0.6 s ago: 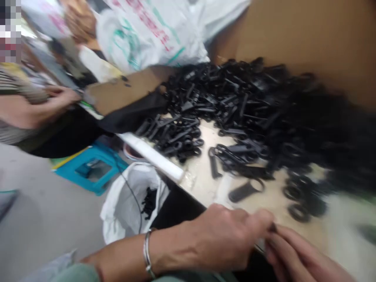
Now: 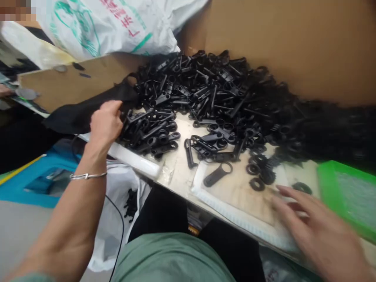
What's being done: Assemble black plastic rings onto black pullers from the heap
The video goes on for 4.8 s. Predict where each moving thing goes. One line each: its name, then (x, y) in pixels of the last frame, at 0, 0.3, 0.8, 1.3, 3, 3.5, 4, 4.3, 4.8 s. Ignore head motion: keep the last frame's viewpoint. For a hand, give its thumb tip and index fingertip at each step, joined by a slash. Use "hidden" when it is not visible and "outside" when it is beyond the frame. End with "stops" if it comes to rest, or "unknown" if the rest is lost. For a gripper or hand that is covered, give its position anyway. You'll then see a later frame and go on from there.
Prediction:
black plastic puller: (217, 175) (227, 170) (235, 179) (241, 188) (110, 100) (114, 105) (118, 111) (121, 115) (121, 115)
black plastic ring: (257, 185) (260, 186) (283, 196) (252, 186) hidden hidden hidden hidden hidden
black plastic puller: (189, 154) (189, 154) (189, 154) (189, 154) (189, 154) (201, 163) (220, 179) (242, 211) (238, 195)
black plastic ring: (302, 189) (302, 189) (302, 189) (302, 189) (302, 189) (286, 194) (272, 200) (255, 194) (252, 190)
left hand: (119, 112)/(123, 103) (226, 180)/(216, 179) (228, 184)/(238, 179) (250, 202)/(267, 183) (117, 104)/(113, 97) (185, 151)/(185, 153) (202, 176)/(216, 183) (234, 199)/(244, 206) (250, 214)/(258, 189)
right hand: (280, 203)/(280, 191) (258, 187)/(258, 177) (275, 197)/(273, 184) (253, 190)/(252, 179) unknown

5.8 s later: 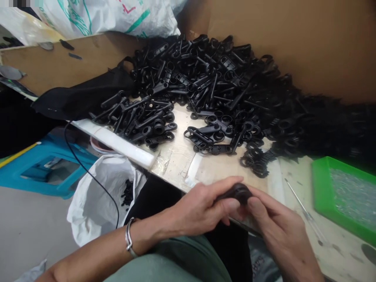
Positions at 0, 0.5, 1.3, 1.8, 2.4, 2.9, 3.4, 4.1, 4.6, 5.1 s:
black plastic puller: (235, 193) (173, 145) (113, 101) stops
black plastic puller: hidden hidden (261, 182) (234, 178) (218, 180) (220, 180) (223, 181) (226, 181) (129, 96) hidden
black plastic ring: hidden hidden hidden (260, 164) (239, 185) (235, 173) (230, 172) (230, 178) hidden hidden
black plastic puller: (219, 148) (219, 148) (219, 148) (219, 148) (219, 148) (219, 148) (219, 148) (219, 148) (214, 149) (251, 177)
left hand: (240, 204)/(247, 182) (187, 152)/(196, 132) (215, 146)/(215, 135) (244, 178)/(240, 174) (229, 187)/(230, 165) (231, 192)/(238, 167) (233, 193)/(246, 170) (227, 187)/(240, 196) (130, 102)/(134, 92) (155, 110)/(154, 100)
right hand: (248, 195)/(238, 188) (241, 162)/(239, 164) (272, 176)/(276, 170) (267, 168)/(262, 166) (242, 184)/(235, 178) (240, 180)/(241, 168) (234, 177)/(232, 168) (228, 180)/(221, 186) (223, 152)/(217, 147) (251, 182)/(250, 174)

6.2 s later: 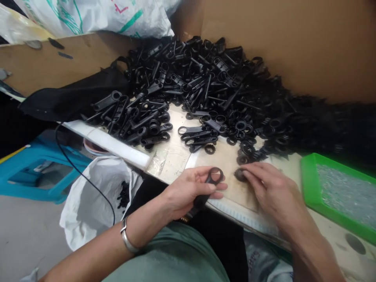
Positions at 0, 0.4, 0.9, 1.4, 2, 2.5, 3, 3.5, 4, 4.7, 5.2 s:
black plastic puller: (209, 186) (206, 186) (208, 180) (209, 175) (204, 165) hidden hidden hidden hidden hidden hidden
black plastic ring: (240, 175) (236, 176) (218, 177) (215, 173) (208, 165) hidden hidden hidden hidden hidden hidden
black plastic ring: (210, 148) (210, 148) (210, 148) (210, 148) (210, 148) (218, 159) (227, 170) (209, 171) (207, 165) (217, 175) (233, 178)
black plastic ring: hidden hidden hidden hidden hidden hidden hidden (241, 159) (241, 162) (238, 165) (235, 167)
black plastic puller: hidden hidden hidden hidden hidden hidden hidden (197, 140) (197, 140) (197, 140) (208, 137)
left hand: (224, 191)/(223, 174) (223, 196)/(225, 175) (221, 193)/(234, 182) (224, 182)/(226, 175) (206, 169)/(211, 160) (140, 111)/(145, 102) (163, 120)/(165, 111) (217, 168)/(214, 167) (200, 154)/(209, 155) (214, 162)/(216, 155) (202, 139)/(202, 145)
right hand: (244, 171)/(238, 169) (239, 181)/(235, 169) (218, 181)/(219, 175) (223, 189)/(220, 173) (215, 165)/(212, 175) unknown

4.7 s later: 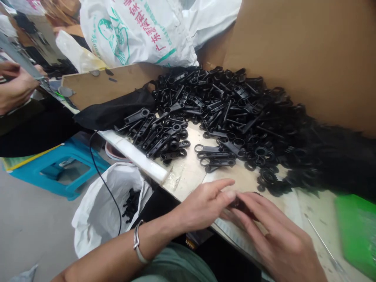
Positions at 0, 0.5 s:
black plastic ring: (235, 202) (253, 209)
black plastic puller: (217, 162) (227, 161)
left hand: (234, 189)/(235, 181) (221, 161)/(220, 167)
right hand: (243, 211)/(237, 192) (259, 222)/(257, 205)

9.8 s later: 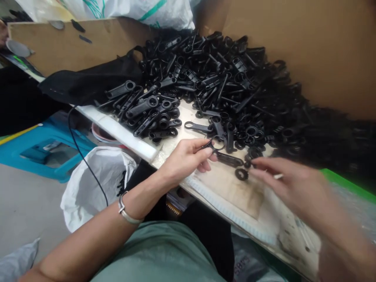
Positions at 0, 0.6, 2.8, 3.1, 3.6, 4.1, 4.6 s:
black plastic ring: (241, 174) (245, 179) (208, 161) hidden hidden hidden hidden
black plastic puller: (211, 146) (201, 165) (209, 166) hidden hidden hidden hidden
black plastic puller: (229, 160) (229, 160) (229, 160) (222, 159) (223, 161) (217, 169) (215, 174)
left hand: (215, 151)/(219, 149) (206, 161)/(209, 148) (205, 179)/(215, 166) (156, 125)/(167, 113) (156, 115)/(159, 96) (227, 166)/(231, 168) (222, 182)/(227, 160)
right hand: (248, 164)/(247, 160) (249, 178)/(242, 175) unknown

